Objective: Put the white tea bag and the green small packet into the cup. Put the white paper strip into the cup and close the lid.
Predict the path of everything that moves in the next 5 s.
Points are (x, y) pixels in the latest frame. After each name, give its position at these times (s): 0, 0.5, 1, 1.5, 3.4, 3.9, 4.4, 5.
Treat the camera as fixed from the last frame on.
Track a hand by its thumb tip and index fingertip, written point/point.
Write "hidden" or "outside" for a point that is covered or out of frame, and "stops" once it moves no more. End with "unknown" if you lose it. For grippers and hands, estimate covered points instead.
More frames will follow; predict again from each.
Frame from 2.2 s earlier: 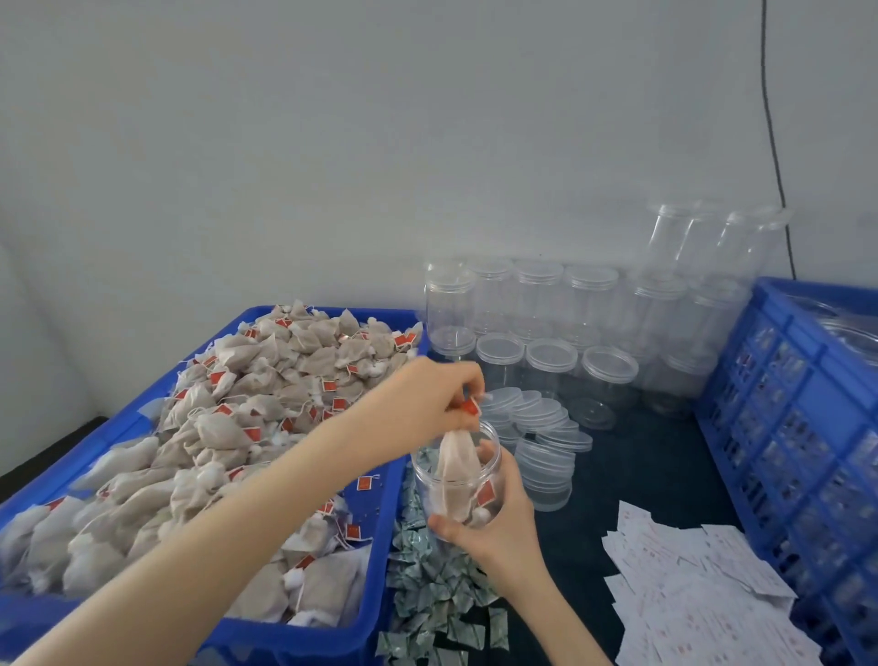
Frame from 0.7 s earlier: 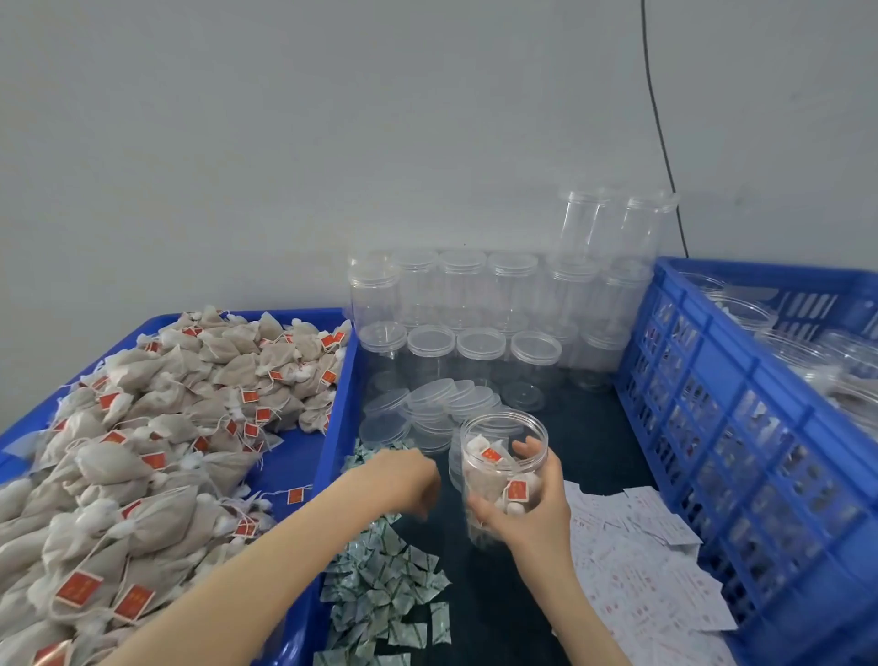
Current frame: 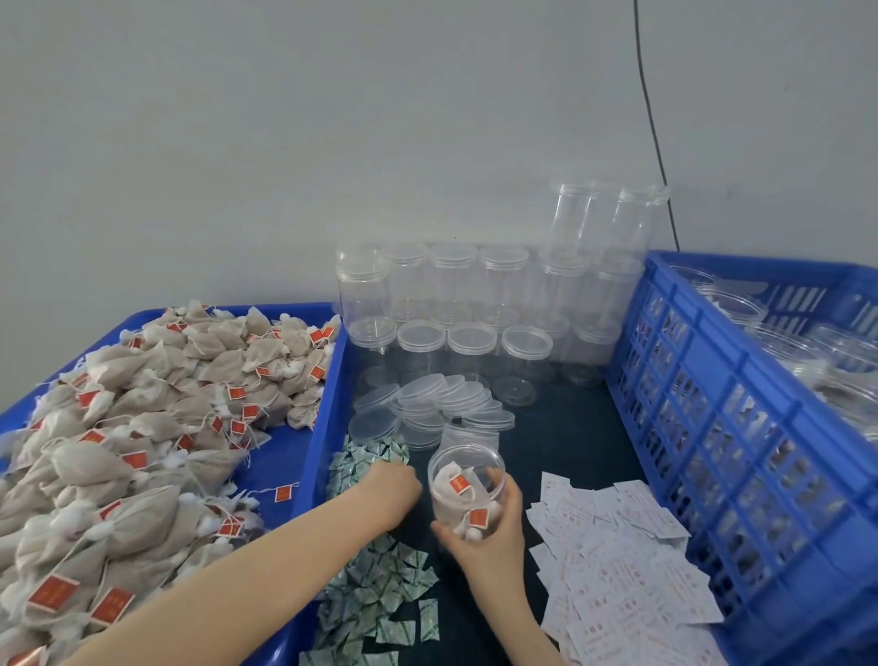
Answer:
left hand: (396, 491)/(407, 478) (408, 479)/(413, 465) (457, 431)/(446, 426) (476, 471)/(472, 477) unknown

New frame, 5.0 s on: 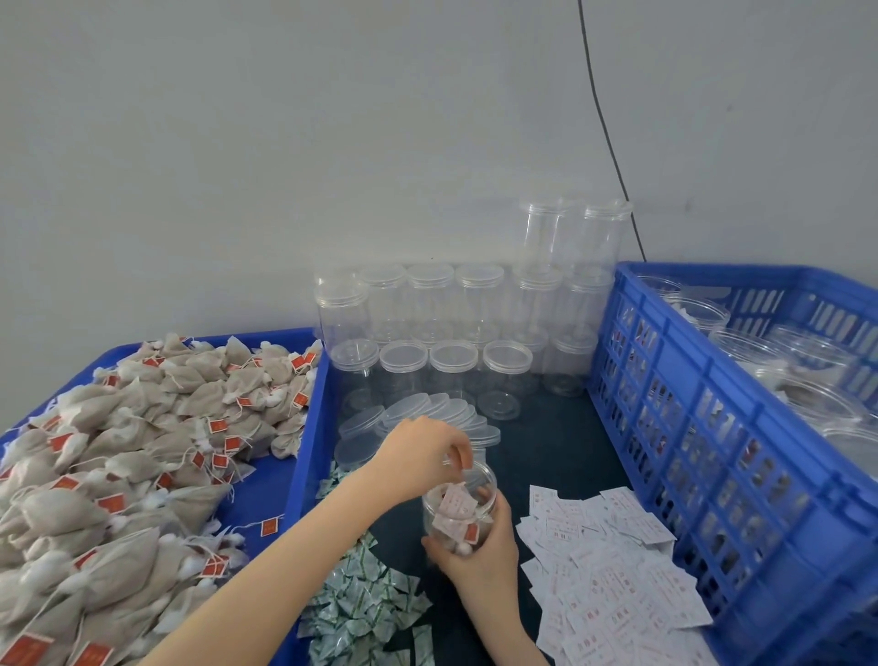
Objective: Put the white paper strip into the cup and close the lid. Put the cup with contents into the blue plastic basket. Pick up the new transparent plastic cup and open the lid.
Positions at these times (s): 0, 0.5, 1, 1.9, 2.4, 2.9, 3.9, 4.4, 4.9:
clear plastic jar: (460, 512) (465, 447) (466, 447) (625, 258) hidden hidden hidden hidden hidden
white paper slip: (458, 501) (466, 435) hidden hidden hidden hidden hidden hidden hidden
left hand: (465, 468)/(469, 465) (469, 467)/(460, 402) (465, 451)/(454, 402) (457, 475)/(468, 466) unknown
right hand: (418, 548)/(473, 483) (438, 469)/(479, 419) (433, 417)/(452, 344) (611, 205)/(625, 187) unknown

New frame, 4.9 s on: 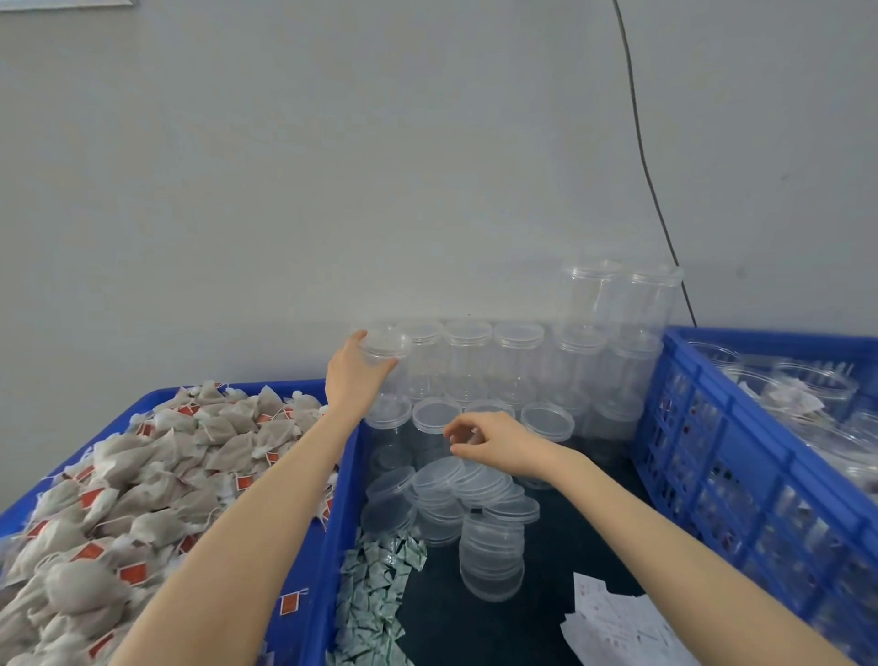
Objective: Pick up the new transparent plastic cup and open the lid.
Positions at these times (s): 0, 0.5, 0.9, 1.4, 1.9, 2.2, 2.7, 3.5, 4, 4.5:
clear plastic jar: (387, 379) (471, 421) (495, 464) (509, 466) (505, 493) (508, 501) (521, 528) (525, 520) (513, 554) (508, 560)
clear plastic lid: (386, 345) (471, 369) (491, 404) (513, 414) (509, 438) (508, 443) (526, 466) (526, 467) (505, 498) (501, 507)
left hand: (394, 355)/(361, 331) (468, 380)/(449, 356) (515, 429)/(510, 381) (548, 429)/(494, 380) (518, 469)/(495, 387) (546, 463)/(502, 405) (518, 494)/(498, 409) (564, 489)/(496, 428) (538, 543)/(519, 459) (529, 544)/(524, 466)
right hand: (449, 447)/(441, 433) (446, 414)/(478, 363) (477, 458)/(484, 402) (471, 466)/(511, 408) (474, 495)/(514, 428) (466, 508)/(530, 416) (498, 530)/(540, 439) (485, 534)/(528, 452) (475, 580)/(515, 472) (476, 590)/(510, 485)

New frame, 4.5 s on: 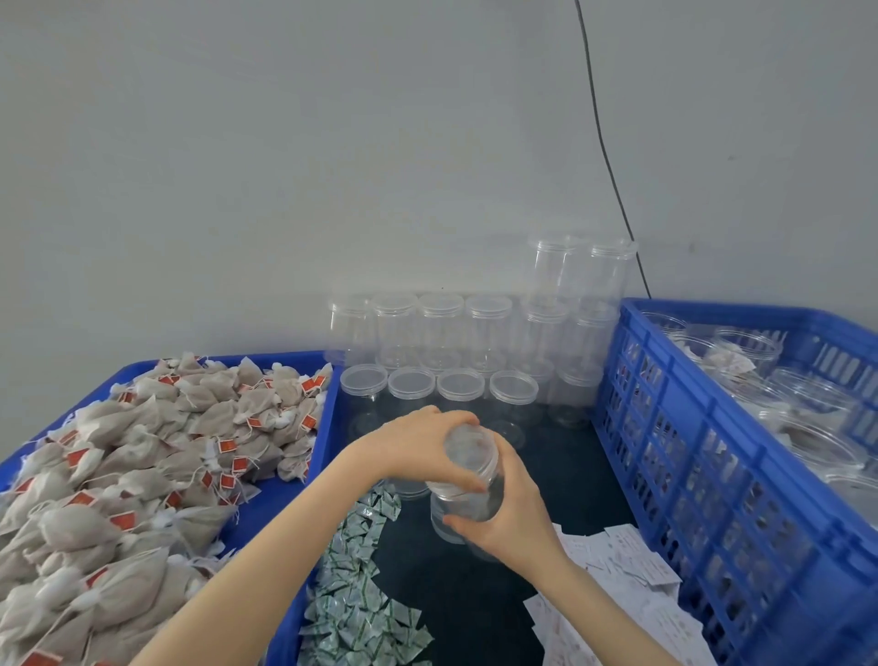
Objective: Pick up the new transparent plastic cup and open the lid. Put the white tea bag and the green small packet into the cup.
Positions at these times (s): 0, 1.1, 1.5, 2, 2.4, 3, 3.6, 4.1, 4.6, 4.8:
clear plastic jar: (471, 500) (472, 536) (434, 544) (401, 542) (386, 545) (365, 552) (349, 564) (358, 557) stops
clear plastic lid: (464, 452) (408, 431) hidden hidden hidden hidden hidden hidden hidden hidden
white tea bag with red tag: hidden hidden hidden hidden hidden (269, 550) (289, 456) (319, 464) (352, 530) (344, 595)
left hand: (487, 481)/(485, 418) (419, 431)/(401, 422) (369, 422)/(370, 413) (269, 610)/(274, 589) (279, 625)/(283, 603) (279, 558)/(283, 532) (289, 457)/(301, 436) (320, 470)/(338, 447) (350, 526)/(367, 510) (343, 507)/(359, 495)
right hand: (440, 522)/(472, 434) (443, 546)/(477, 472) (405, 557)/(439, 475) (369, 560)/(406, 482) (350, 566)/(391, 483) (333, 575)/(373, 492) (312, 587)/(354, 495) (320, 583)/(358, 493) stops

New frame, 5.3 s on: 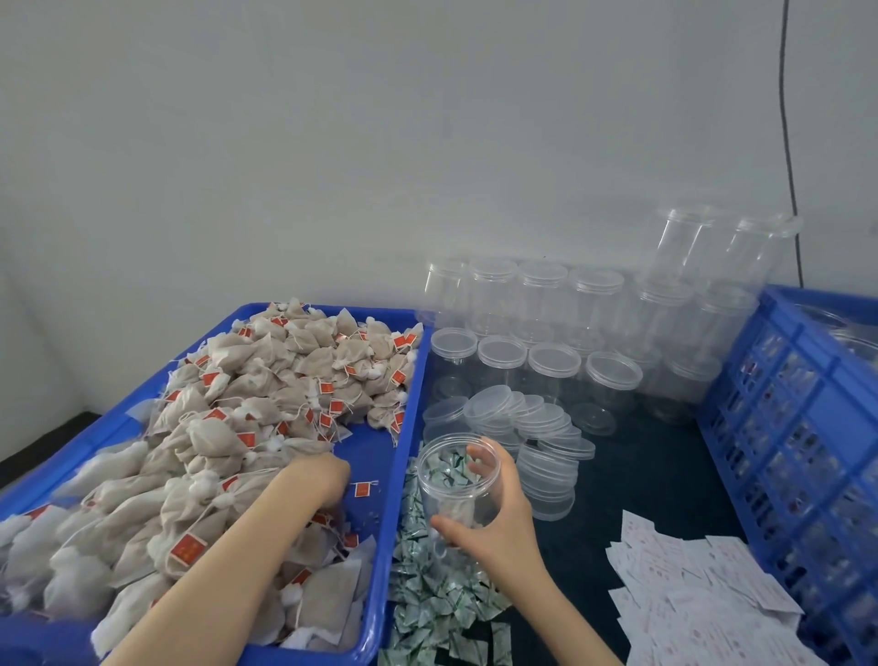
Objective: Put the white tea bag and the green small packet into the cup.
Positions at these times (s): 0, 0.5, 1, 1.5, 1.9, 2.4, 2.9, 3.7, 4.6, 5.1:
clear plastic jar: (460, 500) (458, 501) (452, 508) (443, 513) (445, 513) (452, 507) (451, 506) stops
white tea bag with red tag: hidden hidden (361, 448) (443, 459) (443, 521) (452, 510) (452, 508) hidden hidden hidden
white tea bag with red tag: hidden hidden hidden hidden hidden hidden (368, 486) (432, 441) (448, 494) (445, 499)
left hand: (340, 522)/(333, 491) (321, 471)/(330, 464) (358, 423)/(371, 424) (426, 433)/(445, 440) (450, 483)/(449, 480) (333, 502)/(326, 485) (362, 465)/(361, 464) (436, 440)/(425, 424) (323, 482)/(329, 465) (337, 498)/(321, 478)
right hand: (426, 526)/(467, 441) (424, 526)/(466, 444) (417, 533)/(461, 449) (409, 531)/(450, 449) (410, 535)/(455, 447) (420, 532)/(462, 450) (419, 533)/(461, 451) (407, 533)/(451, 452) (417, 529)/(455, 449) (414, 534)/(455, 452)

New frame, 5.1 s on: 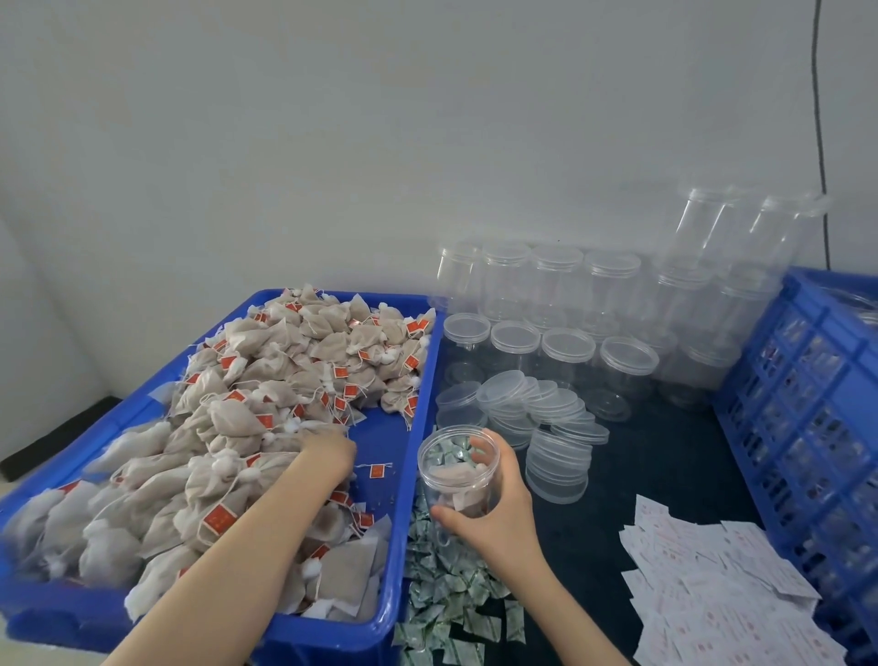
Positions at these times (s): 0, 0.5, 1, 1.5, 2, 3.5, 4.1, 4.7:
clear plastic jar: (460, 489) (459, 489) (456, 490) (460, 491) (465, 480) (457, 487) (481, 479) (562, 497)
white tea bag with red tag: hidden (364, 464) (450, 407) (468, 474) (473, 464) (465, 469) hidden hidden
white tea bag with red tag: hidden hidden hidden hidden hidden (396, 365) (488, 463) (567, 502)
left hand: (352, 479)/(337, 460) (372, 442)/(374, 425) (439, 397)/(452, 383) (470, 454)/(476, 460) (325, 444)/(329, 428) (393, 365)/(397, 341) (490, 455)/(511, 453) (498, 482)/(494, 475)
right hand: (429, 513)/(470, 434) (429, 514)/(468, 435) (425, 509)/(463, 431) (424, 516)/(470, 434) (432, 505)/(471, 430) (424, 519)/(464, 433) (442, 502)/(489, 421) (523, 517)/(580, 448)

